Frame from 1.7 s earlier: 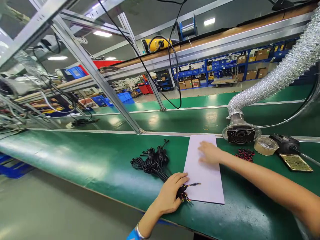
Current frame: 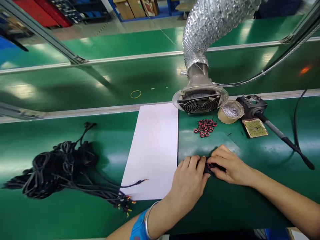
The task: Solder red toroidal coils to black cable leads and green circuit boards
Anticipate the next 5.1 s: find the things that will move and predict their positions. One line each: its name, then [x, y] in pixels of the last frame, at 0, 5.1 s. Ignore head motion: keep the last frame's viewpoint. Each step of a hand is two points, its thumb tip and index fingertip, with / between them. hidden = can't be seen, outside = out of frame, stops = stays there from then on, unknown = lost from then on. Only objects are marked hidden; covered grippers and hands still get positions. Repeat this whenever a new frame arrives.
right hand: [213, 168]/[207, 165] [313, 111]/[316, 110]

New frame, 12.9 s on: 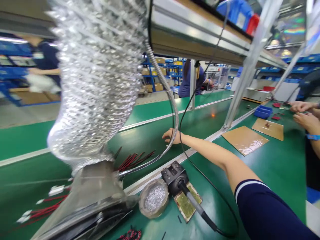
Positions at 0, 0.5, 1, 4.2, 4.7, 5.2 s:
round green circuit board assembly: hidden hidden hidden [266, 178] [260, 173] [240, 219]
right hand: [163, 141]/[162, 138] [210, 152]/[210, 147] outside [190, 211]/[189, 185] [253, 171]/[258, 160] unknown

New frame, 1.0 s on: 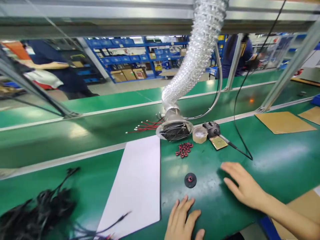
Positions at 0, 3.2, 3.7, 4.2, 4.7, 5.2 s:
round green circuit board assembly: hidden [284, 142] [283, 144] [251, 157] [213, 174] [213, 174]
thin silver solder wire: hidden hidden hidden [136, 97] [163, 111] [170, 140]
right hand: [227, 179]/[222, 169] [218, 145]/[219, 134] [276, 142]/[286, 137] unknown

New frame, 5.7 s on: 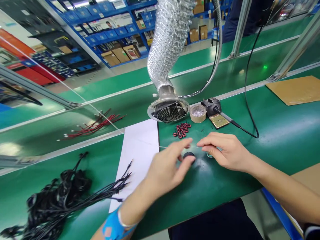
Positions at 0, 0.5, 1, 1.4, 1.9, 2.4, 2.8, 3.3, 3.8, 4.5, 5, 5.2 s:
round green circuit board assembly: [210, 154] [210, 154] [217, 154] [218, 158] stops
thin silver solder wire: [162, 147] [157, 139] [152, 132] stops
soldering iron: [230, 120] [230, 120] [230, 120] [230, 120] [230, 120] [234, 116] [250, 133] [243, 146] [241, 145] [235, 143] [236, 142] [238, 141]
left hand: [187, 154]/[189, 143] [177, 145]/[176, 139] [207, 154]/[210, 151] [209, 164]/[208, 165] [213, 157]/[212, 159] [210, 159]/[214, 156] [211, 160]/[211, 164] [210, 162]/[210, 166] stops
right hand: [206, 145]/[200, 147] [215, 157]/[220, 150] [223, 159]/[212, 150] [225, 163]/[211, 153] [233, 132]/[235, 121] [226, 115]/[225, 109] [244, 137]/[246, 128] [237, 154]/[232, 152] [237, 154]/[231, 153] [234, 150]/[227, 153] [236, 150]/[228, 151] [238, 149]/[231, 146]

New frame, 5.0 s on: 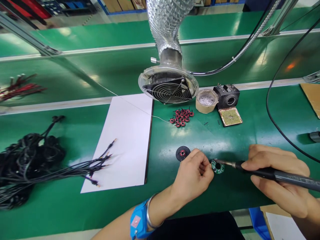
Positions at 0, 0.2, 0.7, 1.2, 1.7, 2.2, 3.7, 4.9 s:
soldering iron: [273, 174] [276, 174] [238, 174] [232, 193] [242, 189] [251, 184] [290, 221] [247, 183]
left hand: [208, 166]/[208, 170] [208, 166]/[208, 170] [207, 171]/[210, 165] [211, 166]/[206, 161] [210, 170]/[213, 172] [211, 171]/[213, 171] [211, 170]/[213, 171] [211, 173]/[215, 167]
right hand: [254, 172]/[246, 174] [257, 170]/[250, 167] [224, 171]/[218, 167] [218, 174]/[211, 177] [223, 172]/[220, 172] [229, 173]/[225, 164] [262, 202]/[255, 188] [223, 172]/[221, 161]

